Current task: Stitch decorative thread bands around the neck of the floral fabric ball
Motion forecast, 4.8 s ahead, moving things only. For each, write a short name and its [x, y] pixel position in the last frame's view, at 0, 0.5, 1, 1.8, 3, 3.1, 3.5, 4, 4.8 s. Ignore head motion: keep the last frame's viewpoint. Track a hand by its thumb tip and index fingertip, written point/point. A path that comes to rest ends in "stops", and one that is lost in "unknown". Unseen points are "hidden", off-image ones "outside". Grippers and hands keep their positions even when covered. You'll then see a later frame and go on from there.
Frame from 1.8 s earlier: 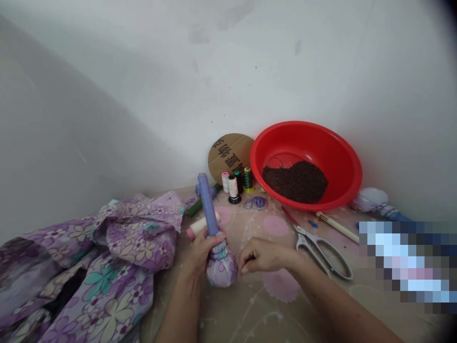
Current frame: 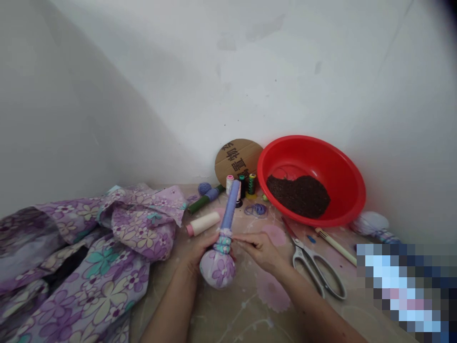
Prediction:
right hand: [238, 243]/[229, 238] [238, 245]/[228, 239] [238, 245]/[227, 240] [236, 244]/[229, 242] [240, 246]/[229, 243] [239, 246]/[228, 242] [238, 244]/[228, 240] [240, 245]/[229, 239] [238, 241]/[235, 245]

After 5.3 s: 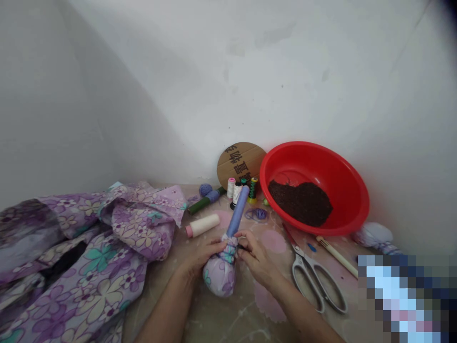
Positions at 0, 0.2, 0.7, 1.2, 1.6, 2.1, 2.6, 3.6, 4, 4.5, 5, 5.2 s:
sewing needle with thread: hidden hidden hidden [241, 234] [242, 231] [245, 229] [285, 209] [240, 242] [247, 236] [255, 229] [243, 237] [242, 237]
right hand: [240, 252]/[234, 241] [248, 247]/[237, 240] [241, 244]/[235, 250] [245, 240]/[240, 236] [240, 244]/[237, 245] [249, 233]/[241, 240] [289, 217]/[285, 212] [242, 243]/[242, 250] [248, 259]/[247, 261] [258, 232]/[254, 234] [243, 239]/[240, 244] [244, 239]/[240, 245]

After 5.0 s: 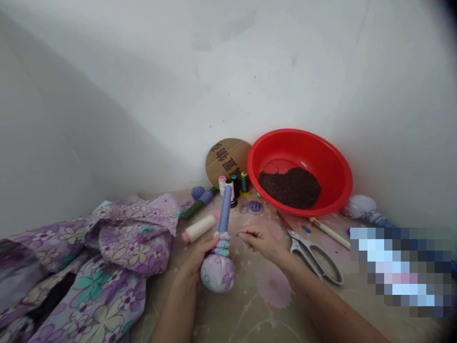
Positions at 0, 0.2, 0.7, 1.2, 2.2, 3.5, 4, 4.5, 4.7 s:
sewing needle with thread: [238, 233] [237, 233] [233, 239] [230, 238] [231, 240] stops
right hand: [238, 236]/[236, 241] [238, 235]/[237, 242] [235, 241]/[230, 242] [235, 244]/[228, 238] [234, 243]/[227, 240] [235, 245]/[228, 242] [236, 244]/[232, 249] [235, 243]/[235, 249] [234, 243]/[236, 248]

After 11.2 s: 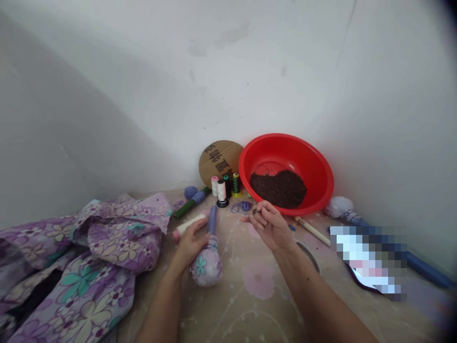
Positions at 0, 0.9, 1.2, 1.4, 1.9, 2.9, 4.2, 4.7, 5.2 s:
floral fabric ball with purple handle: hidden [214, 272] [214, 272] [214, 272] [214, 272] [214, 272] [214, 272] [213, 250] [217, 241]
sewing needle with thread: [243, 218] [252, 215] [251, 217] [248, 219] [243, 226] [239, 232] [267, 197] [269, 197] [237, 224]
right hand: [262, 210]/[260, 212] [272, 205]/[270, 207] [269, 207]/[268, 208] [266, 208]/[265, 209] [259, 212]/[258, 213] [250, 217]/[250, 217] [276, 198]/[275, 198] [270, 202]/[268, 200] [238, 225]/[237, 224]

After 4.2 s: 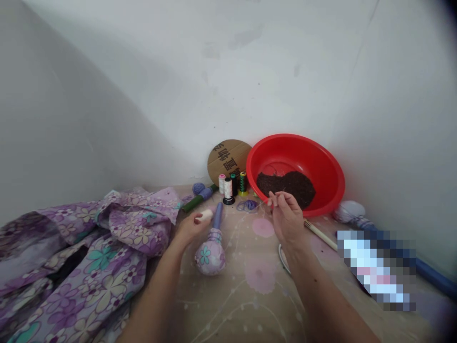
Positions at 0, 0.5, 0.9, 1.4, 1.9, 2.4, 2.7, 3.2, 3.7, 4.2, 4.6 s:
floral fabric ball with purple handle: [213, 242] [217, 241] [222, 230] [219, 229] [223, 229] [219, 228] [218, 227] [215, 227] stops
sewing needle with thread: [271, 195] [274, 196] [241, 221] [229, 231] [232, 229] [244, 221] [232, 228] [226, 230] stops
right hand: [279, 196]/[279, 197] [274, 201]/[272, 198] [242, 222]/[241, 221] [227, 231]/[231, 241] [230, 232]/[236, 239] [248, 226]/[243, 224] [234, 230]/[231, 234] [230, 235]/[223, 229] [229, 235]/[223, 231] [230, 235]/[223, 232] [232, 234]/[226, 235]

